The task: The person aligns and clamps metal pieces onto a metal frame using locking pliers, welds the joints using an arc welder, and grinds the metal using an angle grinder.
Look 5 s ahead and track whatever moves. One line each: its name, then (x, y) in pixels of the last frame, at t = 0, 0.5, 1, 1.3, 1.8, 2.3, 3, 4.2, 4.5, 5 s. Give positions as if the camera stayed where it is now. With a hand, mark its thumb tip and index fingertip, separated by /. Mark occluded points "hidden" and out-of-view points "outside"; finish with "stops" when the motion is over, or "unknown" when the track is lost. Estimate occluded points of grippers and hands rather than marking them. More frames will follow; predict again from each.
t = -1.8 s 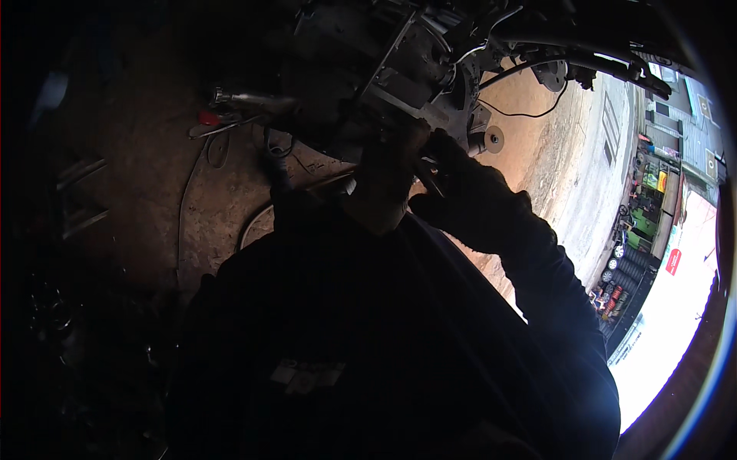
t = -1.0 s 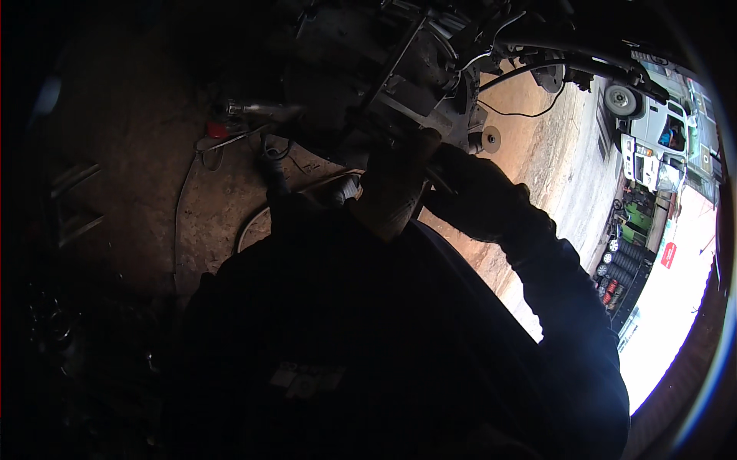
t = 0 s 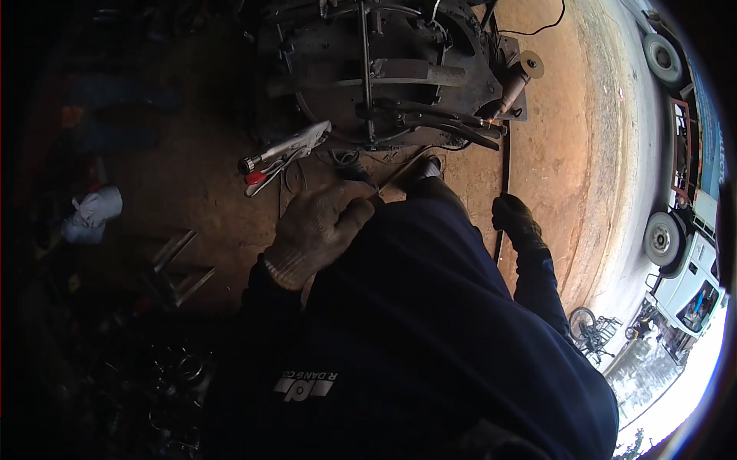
orange angle grinder: (514, 87) (514, 87) (514, 87) (514, 87) (514, 87) (514, 87) (514, 87) (514, 87) (525, 93) (594, 138)
rotating steel jig with clamped metal frame: (374, 71) (374, 71) (374, 71) (374, 71) (368, 66) (377, 71) (379, 73) (407, 71) stops
left hand: (366, 205)/(365, 197) (381, 243)/(381, 222) (258, 228)/(245, 190) (250, 167)/(244, 121) (312, 56)/(307, 57) (372, 44)/(353, 58) (358, 45)/(359, 58) (294, 342)/(287, 332) (377, 315)/(369, 309) (568, 196)/(552, 158)
right hand: (496, 198)/(495, 197) (480, 238)/(475, 241) (463, 266)/(455, 271) (461, 255)/(452, 260) (411, 243)/(408, 243) (399, 247)/(394, 252) (432, 210)/(425, 214) (456, 124)/(454, 120) (466, 139)/(468, 135) (528, 176)/(533, 166)

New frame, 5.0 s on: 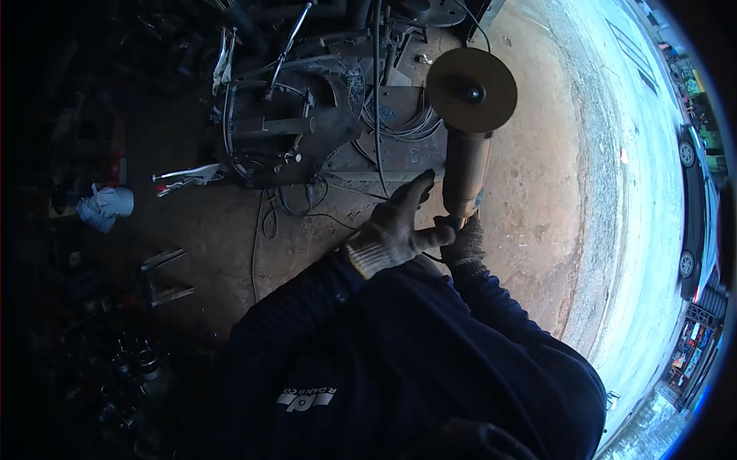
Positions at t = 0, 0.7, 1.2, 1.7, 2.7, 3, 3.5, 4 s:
orange angle grinder: (468, 155) (370, 48) (315, 24) (306, 35) (301, 38) stops
left hand: (446, 230)/(429, 191) (413, 80)/(397, 59) (361, 20)/(345, 23) (331, 17)/(326, 22) (322, 16)/(315, 24) stops
right hand: (436, 222)/(446, 212) (452, 147)/(419, 134) (404, 92)/(382, 43) (397, 67)/(367, 28) (388, 60)/(356, 25) stops

